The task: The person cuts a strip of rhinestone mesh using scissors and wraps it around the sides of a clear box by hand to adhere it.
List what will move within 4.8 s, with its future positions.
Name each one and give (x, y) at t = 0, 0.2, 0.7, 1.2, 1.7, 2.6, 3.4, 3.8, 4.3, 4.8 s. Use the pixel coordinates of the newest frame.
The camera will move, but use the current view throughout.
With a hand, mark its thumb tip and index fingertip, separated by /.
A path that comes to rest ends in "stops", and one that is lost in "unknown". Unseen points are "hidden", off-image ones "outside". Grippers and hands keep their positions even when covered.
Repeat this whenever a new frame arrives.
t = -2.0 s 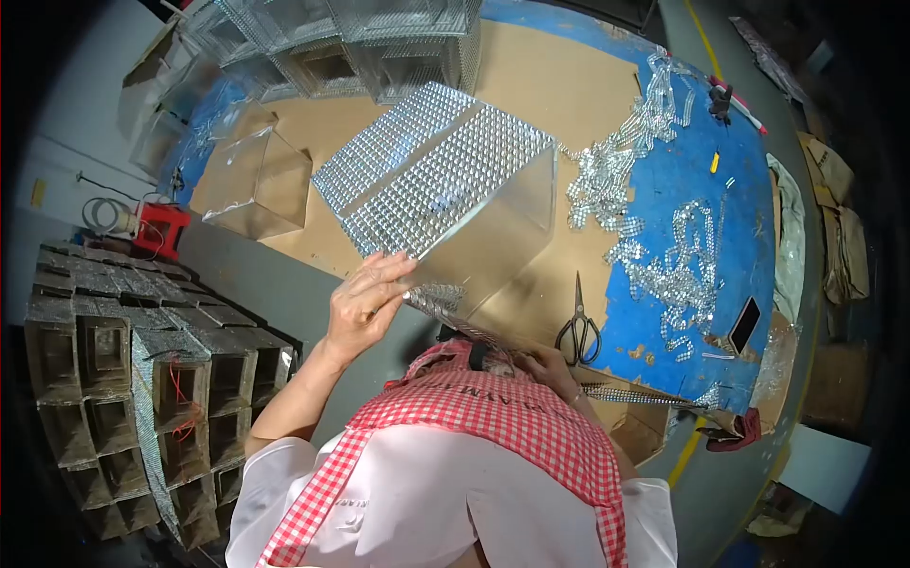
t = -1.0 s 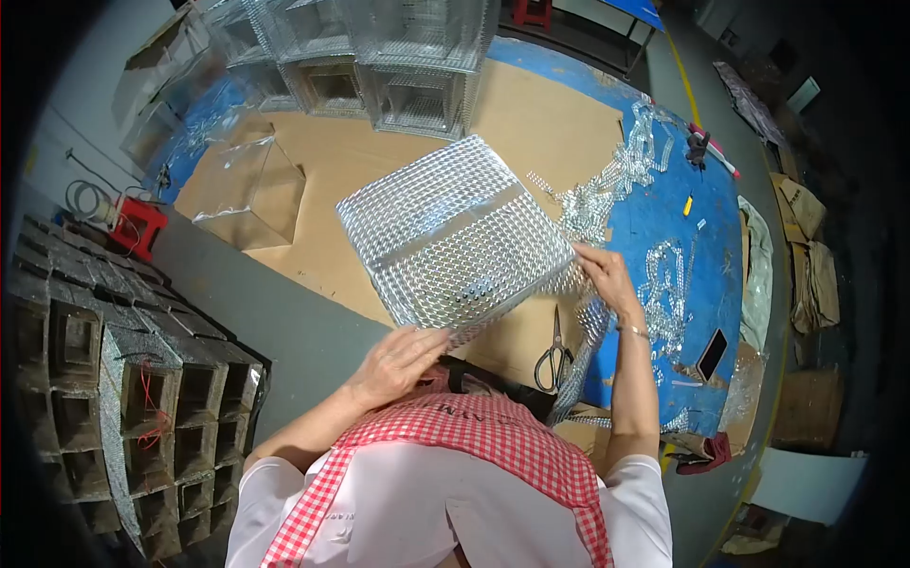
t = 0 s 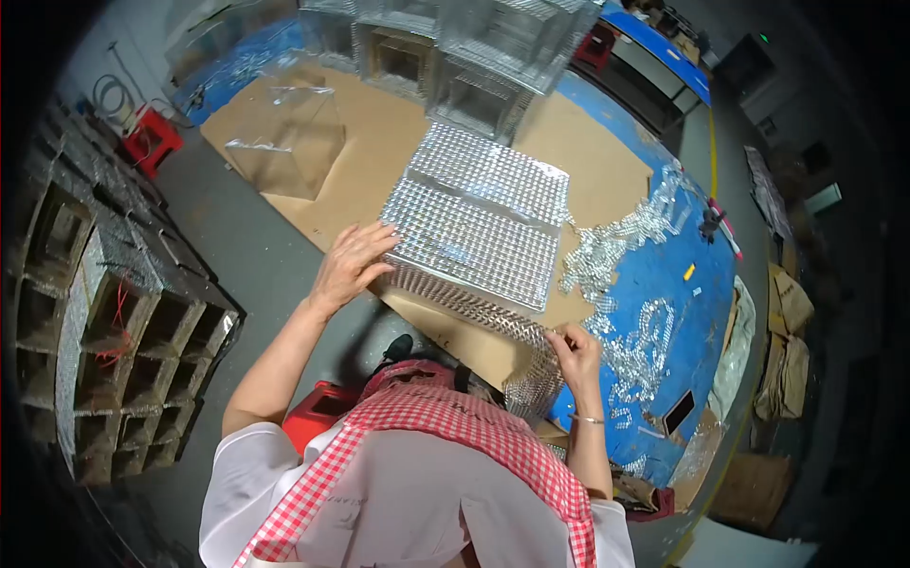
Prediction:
rhinestone mesh strip: (526, 335) (531, 334) (532, 325) (528, 326) (530, 326) (529, 332) (495, 306) (522, 327) (516, 363) (517, 364)
left hand: (390, 270)/(395, 238) (389, 268)/(395, 236) (391, 264)/(396, 236) (468, 330)/(485, 307) (493, 353)/(511, 332) outside (512, 444)/(538, 458) (420, 289)/(430, 291) (541, 320)/(554, 303) (537, 318)/(547, 314)
right hand: (551, 336)/(556, 338) (554, 329)/(559, 331) (558, 321)/(560, 320) (553, 315)/(552, 296) (556, 315)/(555, 306) (552, 312)/(554, 305) (552, 313)/(553, 308) (554, 313)/(556, 316) (559, 314)/(559, 318) (511, 399)/(513, 403)

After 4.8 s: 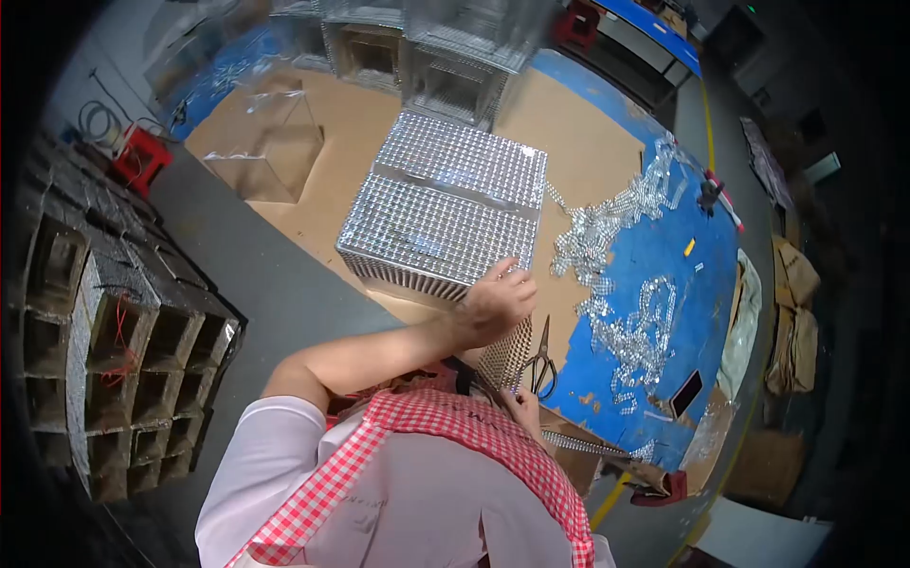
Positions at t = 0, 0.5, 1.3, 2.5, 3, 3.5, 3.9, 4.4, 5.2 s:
rhinestone-covered clear box: (445, 210) (450, 238) (460, 219) (472, 229) (466, 229) (461, 227) (464, 225) (474, 225) (479, 225)
rhinestone mesh strip: (505, 355) (567, 341) (496, 331) (487, 331) (472, 333) (478, 340) (454, 357) (533, 330) (550, 322)
left hand: (518, 307)/(529, 301) (474, 387)/(507, 363) (362, 284)/(391, 265) (381, 298)/(390, 300) (376, 296)/(391, 284) (377, 291)/(386, 278) (376, 290)/(380, 281) (380, 286)/(382, 279) (384, 279)/(380, 279)
right hand: (505, 390)/(507, 395) (616, 315)/(630, 287) (534, 322)/(561, 278) (530, 328)/(565, 290) (522, 333)/(561, 295) (525, 329)/(534, 317) (496, 401)/(503, 404) (571, 332)/(576, 337) (575, 313)/(581, 318)

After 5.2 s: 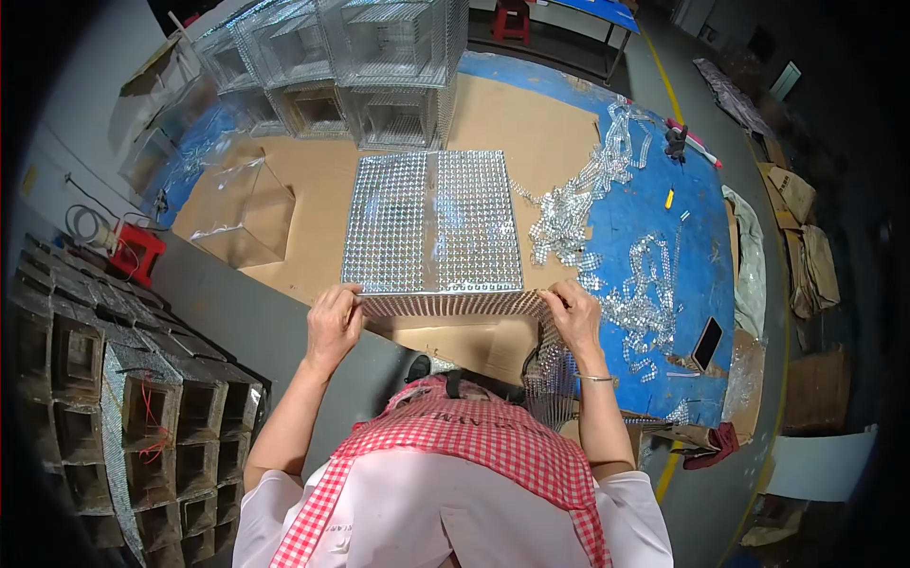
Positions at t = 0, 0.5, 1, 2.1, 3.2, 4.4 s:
rhinestone-covered clear box: (432, 234) (424, 240) (402, 239) (391, 243) (396, 240) (401, 237)
rhinestone mesh strip: (519, 305) (504, 307) (476, 317) (461, 330) (471, 323) (494, 323)
left hand: (358, 304)/(353, 304) (353, 298)/(353, 287) (445, 317)/(412, 293) (317, 268)/(306, 257) (408, 295)/(363, 271) (460, 323)/(472, 326)
right hand: (545, 291)/(554, 294) (534, 291)/(517, 270) (489, 299)/(480, 279) (492, 304)/(482, 278) (491, 307)/(481, 282) (494, 302)/(505, 301)

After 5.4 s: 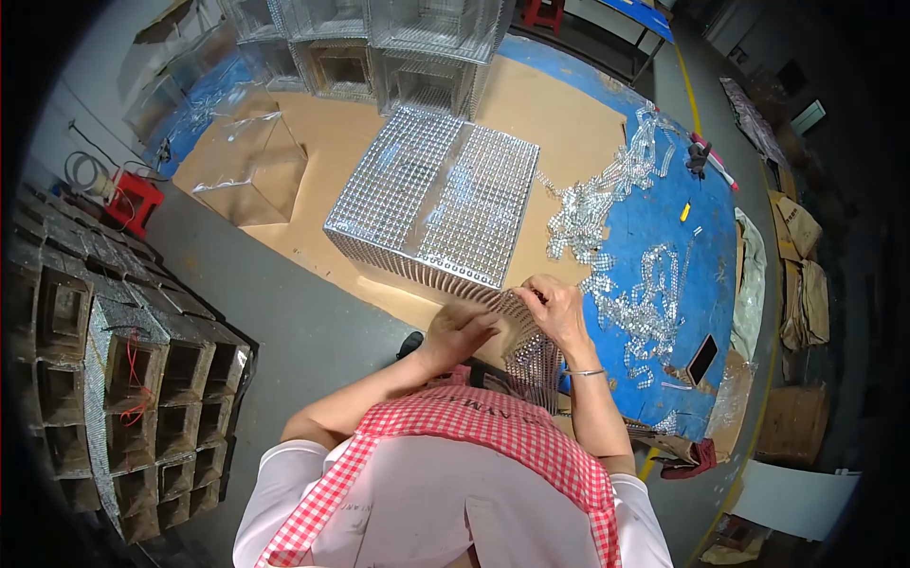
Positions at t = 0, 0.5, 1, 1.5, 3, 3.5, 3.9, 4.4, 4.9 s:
rhinestone-covered clear box: (432, 213) (435, 203) (441, 223) (447, 229) (453, 209) (454, 209) (436, 208) (431, 213) (431, 213)
rhinestone mesh strip: (515, 312) (504, 337) (529, 382) (559, 268) (531, 294) (534, 293) (499, 287) (501, 303) (503, 303)
left hand: (491, 330)/(491, 321) (492, 303)/(495, 295) (453, 348)/(472, 335) (457, 346)/(468, 319) (377, 278)/(379, 246) (374, 274)/(380, 247) (340, 231)/(330, 199) (470, 303)/(483, 301) (488, 313)/(492, 316)
right hand: (522, 289)/(534, 291) (524, 360)/(524, 355) (564, 399)/(562, 398) (568, 238)/(559, 206) (555, 283)/(558, 285) (555, 276)/(557, 273) (521, 272)/(521, 258) (513, 282)/(517, 266) (515, 279)/(520, 268)

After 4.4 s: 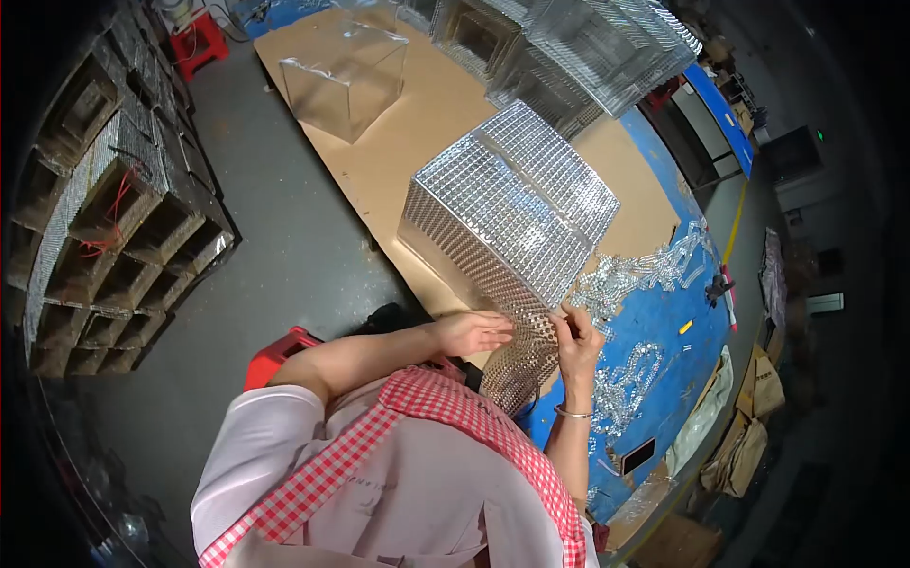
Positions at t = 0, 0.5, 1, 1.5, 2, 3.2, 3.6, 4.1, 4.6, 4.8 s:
rhinestone-covered clear box: (509, 216) (509, 216) (509, 216) (509, 216) (513, 214) (531, 231) (510, 225) (536, 234) (527, 220) (521, 219)
rhinestone mesh strip: (529, 329) (530, 331) (535, 331) (534, 330) (525, 371) (596, 365) (584, 321) (558, 354) (532, 334) (536, 336)
left hand: (498, 315)/(508, 318) (509, 332)/(510, 336) (521, 321)/(504, 337) (475, 297)/(460, 258) (540, 332)/(561, 316) (491, 350)/(516, 337) (489, 348)/(518, 328) (424, 264)/(465, 250) (443, 246)/(458, 194) (457, 256)/(469, 214)
right hand: (554, 319)/(563, 307) (556, 317)/(565, 310) (557, 318)/(566, 307) (555, 317)/(564, 309) (559, 316)/(568, 311) (626, 367)/(631, 359) (608, 275)/(612, 253) (586, 345)/(591, 324) (557, 345)/(557, 346) (563, 341)/(563, 343)

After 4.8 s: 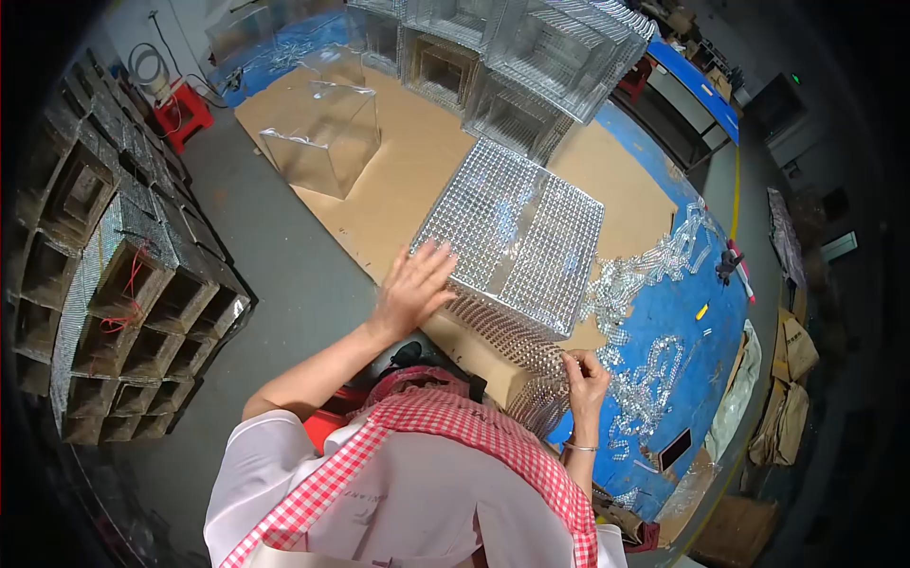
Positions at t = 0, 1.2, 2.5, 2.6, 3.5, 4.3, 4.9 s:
rhinestone mesh strip: (537, 358) (542, 354) (513, 363) (507, 364) (475, 340) (467, 334) (465, 332)
black scissors: hidden hidden hidden hidden (550, 398) (548, 317) (495, 275)
left hand: (451, 296)/(453, 256) (474, 298)/(474, 269) (473, 317)/(493, 316) (474, 314)/(498, 315) (477, 311)/(492, 316) stops
right hand: (568, 357)/(568, 358) (572, 348)/(574, 354) (552, 370)/(555, 379) (546, 372)/(548, 382) (539, 412)/(550, 410) (568, 345)/(576, 327) (513, 286)/(554, 292)

